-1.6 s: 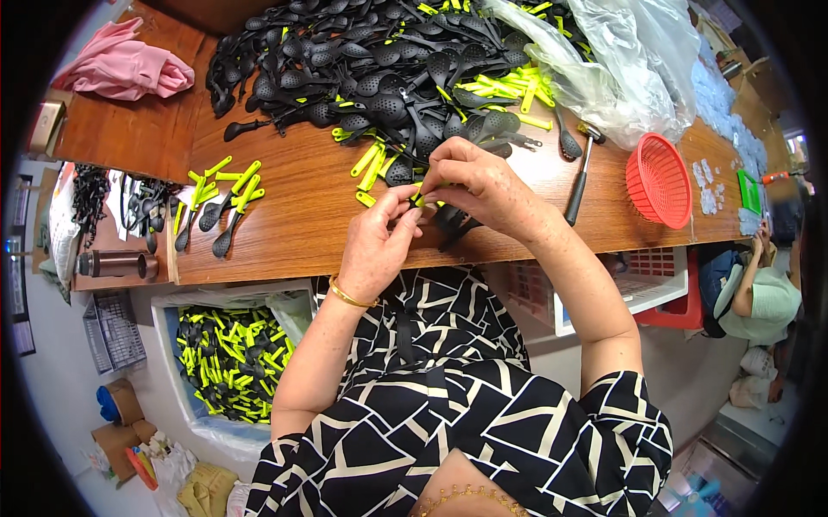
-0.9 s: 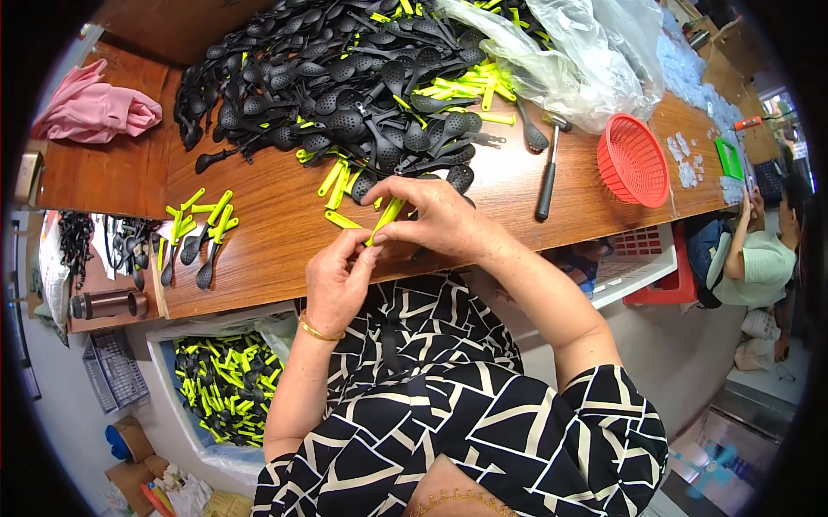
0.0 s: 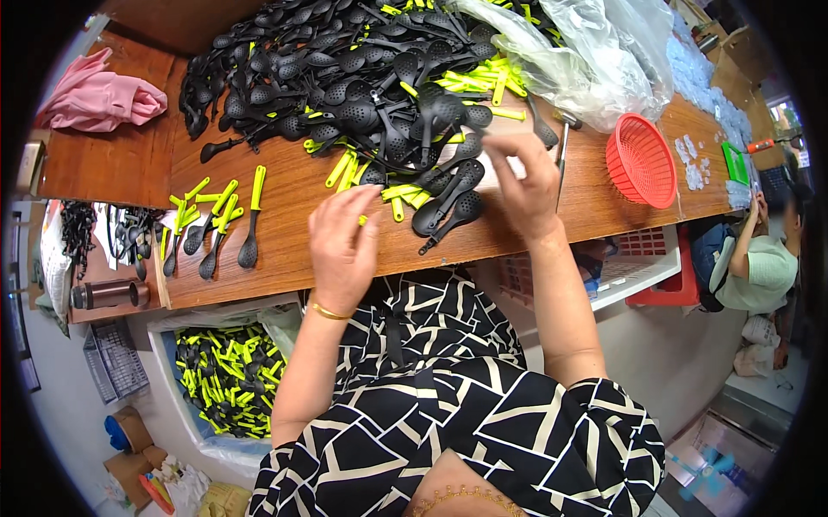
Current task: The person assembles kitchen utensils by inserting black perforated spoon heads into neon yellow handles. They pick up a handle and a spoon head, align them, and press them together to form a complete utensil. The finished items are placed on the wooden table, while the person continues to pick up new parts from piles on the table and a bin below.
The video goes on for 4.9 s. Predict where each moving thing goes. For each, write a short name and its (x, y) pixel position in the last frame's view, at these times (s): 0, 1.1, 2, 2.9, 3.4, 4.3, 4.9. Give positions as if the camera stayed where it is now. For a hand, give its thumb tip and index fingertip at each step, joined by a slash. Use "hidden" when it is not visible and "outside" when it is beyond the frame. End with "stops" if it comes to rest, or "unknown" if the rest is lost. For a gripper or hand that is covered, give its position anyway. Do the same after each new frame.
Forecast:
black perforated spoon head: hidden (306, 207) (380, 221) (379, 235) (378, 261) (363, 325) (369, 323)
neon yellow handle: hidden (333, 245) (425, 210) (405, 209) (396, 218) (367, 251) (366, 257)
left hand: (374, 217)/(375, 191) (309, 217)/(304, 196) (378, 234)/(379, 222) (384, 242)/(386, 230) (384, 258)/(394, 245) (369, 283)/(369, 269) (377, 286)/(384, 286)
right hand: (490, 149)/(493, 140) (354, 233)/(354, 230) (410, 206)/(406, 192) (397, 223)/(397, 209) (393, 234)/(391, 199) (436, 177)/(430, 164) (364, 276)/(357, 250)

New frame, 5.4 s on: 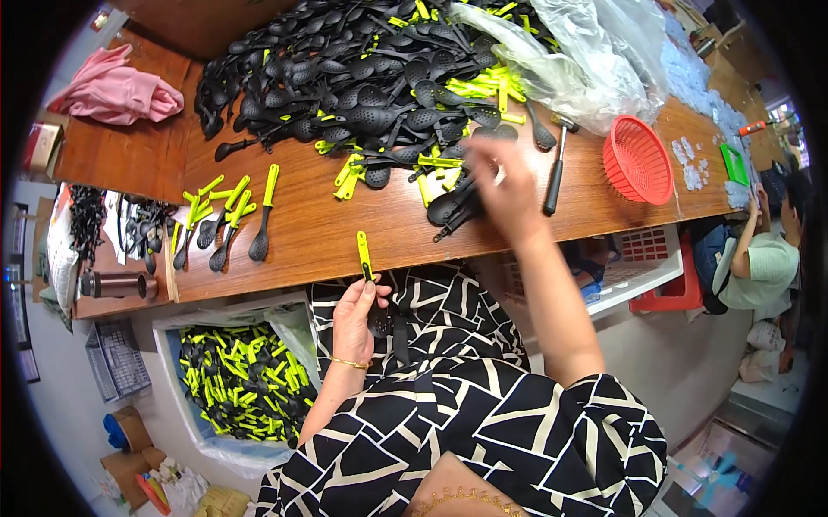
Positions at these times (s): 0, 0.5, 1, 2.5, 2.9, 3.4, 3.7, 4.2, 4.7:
black perforated spoon head: (379, 318) (378, 311) (372, 300) (370, 301) (370, 298) (368, 296) (359, 295) stops
neon yellow handle: (365, 255) (371, 255) (363, 234) (368, 229) (371, 225) (367, 225) (360, 224) stops
bunch of neon yellow handles: (492, 85) (483, 86) (461, 102) (478, 113) (478, 116) (478, 116) (478, 116) (478, 116) (467, 123)
left hand: (370, 284)/(378, 276) (374, 282)/(375, 273) (366, 265)/(368, 258) (369, 261)/(373, 252) (372, 258)/(370, 243) (368, 259)/(367, 244) (359, 257)/(358, 243) (361, 259)/(360, 245) (361, 253)/(360, 238)
right hand: (467, 164)/(468, 143) (488, 105)/(493, 97) (493, 86)/(490, 74) (502, 99)/(502, 92) (530, 93)/(528, 85) (410, 70)/(419, 37) (365, 55)/(349, 32) (486, 77)/(478, 65) (460, 103)/(443, 98)

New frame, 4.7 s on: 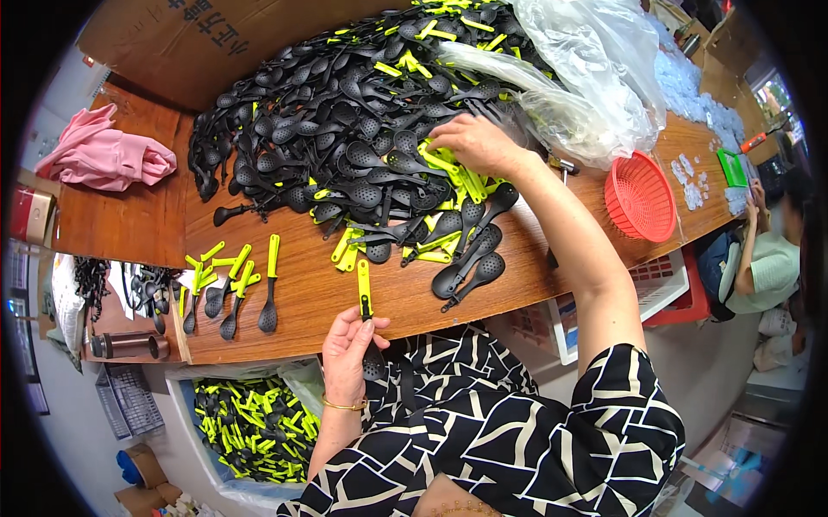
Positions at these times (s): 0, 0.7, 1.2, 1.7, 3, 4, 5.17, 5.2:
black perforated spoon head: (371, 359) (374, 361) (381, 362) (377, 365) hidden (269, 331) stops
neon yellow handle: (365, 287) (367, 288) (376, 290) (372, 294) (280, 273) stops
black perforated spoon head: hidden hidden hidden hidden hidden (392, 289) (396, 328) (392, 323)
neon yellow handle: hidden hidden hidden hidden hidden (426, 309) (399, 305) (401, 301)
bunch of neon yellow handles: (463, 172) (486, 154) (473, 175) (497, 162) (500, 168) (507, 164) stops
left hand: (368, 323)/(366, 306) (371, 324)/(368, 307) (379, 326)/(376, 309) (375, 329)/(372, 313) (297, 296)/(281, 276) (419, 312)/(430, 282) (388, 335)/(395, 325) (389, 332)/(398, 324)
right hand: (455, 153)/(436, 148) (455, 167)/(448, 151) (462, 163)/(459, 154) (482, 143)/(477, 128) (487, 183)/(490, 173) (429, 309)/(419, 292) (416, 312)/(403, 292) (418, 304)/(406, 280)

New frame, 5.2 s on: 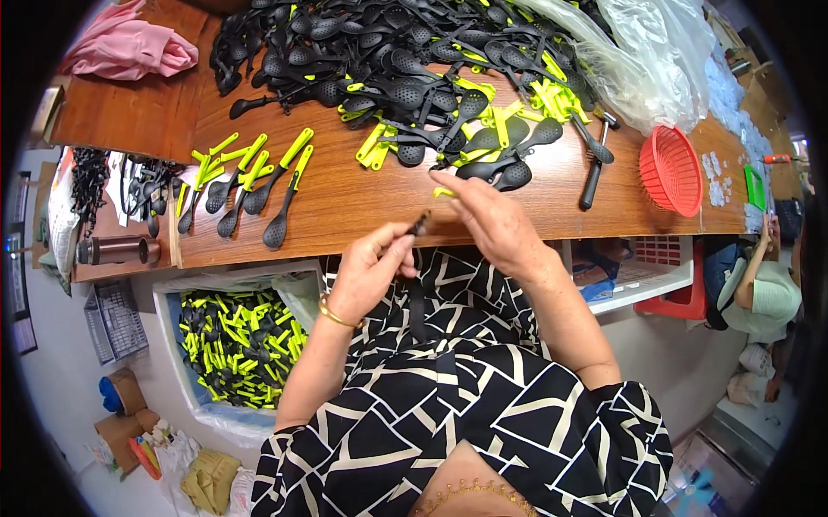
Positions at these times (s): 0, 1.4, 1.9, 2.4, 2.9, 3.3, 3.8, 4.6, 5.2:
black perforated spoon head: (414, 230) (399, 280) (392, 300) (376, 305) (283, 216) stops
neon yellow handle: (444, 193) (410, 259) (393, 226) (384, 227) (303, 148) stops
black perforated spoon head: hidden hidden hidden hidden (434, 143) (381, 202) (384, 226) (382, 223) (382, 276)
neon yellow handle: hidden hidden hidden hidden (407, 137) (407, 137) (419, 158) (401, 200) (397, 248)
left hand: (410, 240)/(418, 234) (407, 277)/(419, 272) (402, 262)/(408, 256) (388, 260)/(394, 253) (372, 224)/(364, 195) (360, 192)/(383, 182) (383, 202)/(391, 187) (393, 223)/(391, 199) (383, 260)/(403, 253)
right hand: (450, 210)/(443, 181) (424, 256)/(412, 247) (401, 258)/(396, 237) (398, 230)/(390, 178) (449, 145)/(454, 137) (414, 223)/(411, 218) (422, 148)/(420, 141) (412, 196)/(403, 187) (406, 244)/(400, 238)

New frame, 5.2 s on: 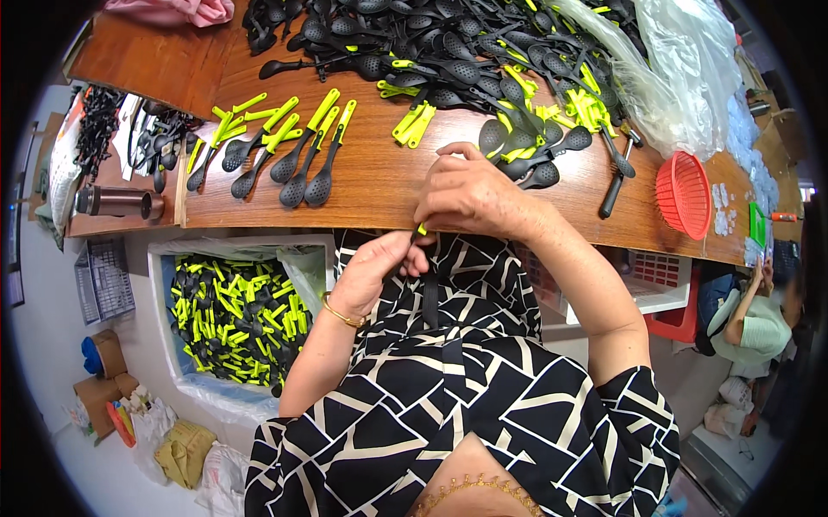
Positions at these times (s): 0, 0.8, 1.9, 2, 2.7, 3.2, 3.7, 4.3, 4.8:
black perforated spoon head: (404, 256) (409, 275) (334, 183) stops
neon yellow handle: (423, 229) (419, 214) (348, 116) stops
black perforated spoon head: hidden hidden hidden hidden (464, 96) (445, 109) (418, 174) (400, 152) (406, 165)
neon yellow handle: hidden hidden hidden hidden hidden (447, 81) (427, 69) (436, 112) (433, 142)
left hand: (406, 240)/(425, 235) (414, 242)/(420, 236) (427, 105)/(392, 72) (466, 114)/(434, 70) (414, 78)/(424, 71) (427, 106)/(431, 91) (426, 154)/(428, 134) (408, 154)/(407, 136) (418, 164)/(419, 141)
right hand: (433, 226)/(428, 219) (413, 230)/(408, 181) (525, 107)/(504, 93) (505, 111)/(486, 80) (530, 114)/(506, 95) (504, 79)/(490, 60) (445, 75)/(443, 62) (444, 107)/(439, 100) (440, 142)/(436, 133)

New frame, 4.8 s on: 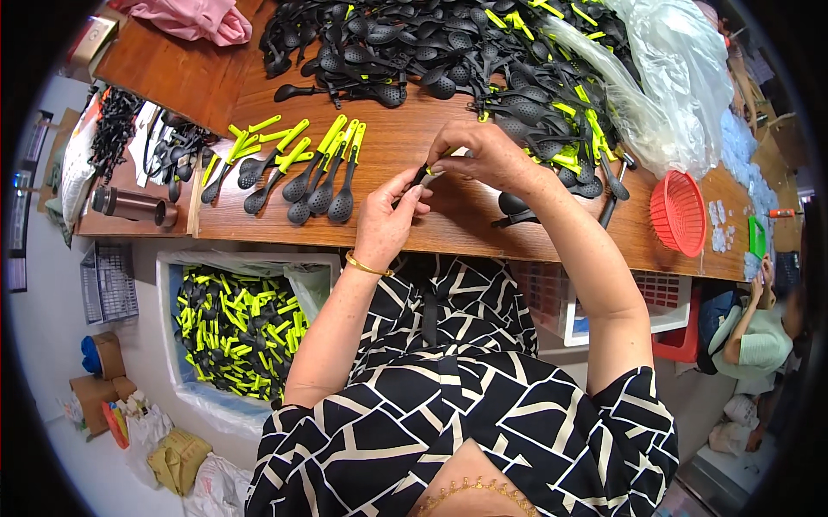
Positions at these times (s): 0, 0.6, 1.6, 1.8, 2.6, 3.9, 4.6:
black perforated spoon head: (409, 190) (403, 205) (396, 229) (392, 233) (393, 273) (395, 271) (398, 296)
neon yellow handle: (433, 168) (433, 181) (430, 215) (424, 220) (409, 256) (407, 253) (394, 229)
left hand: (420, 189)/(421, 167) (411, 208)/(414, 186) (402, 236)/(408, 218) (400, 238)/(409, 222) (389, 262)/(406, 255) (403, 263)/(421, 262) (401, 263)/(409, 257)
right hand: (440, 168)/(437, 159) (434, 186)/(432, 174) (430, 224)/(428, 210) (427, 226)/(426, 212) (416, 261)/(406, 251) (421, 255)/(412, 244) (395, 255)/(388, 200)

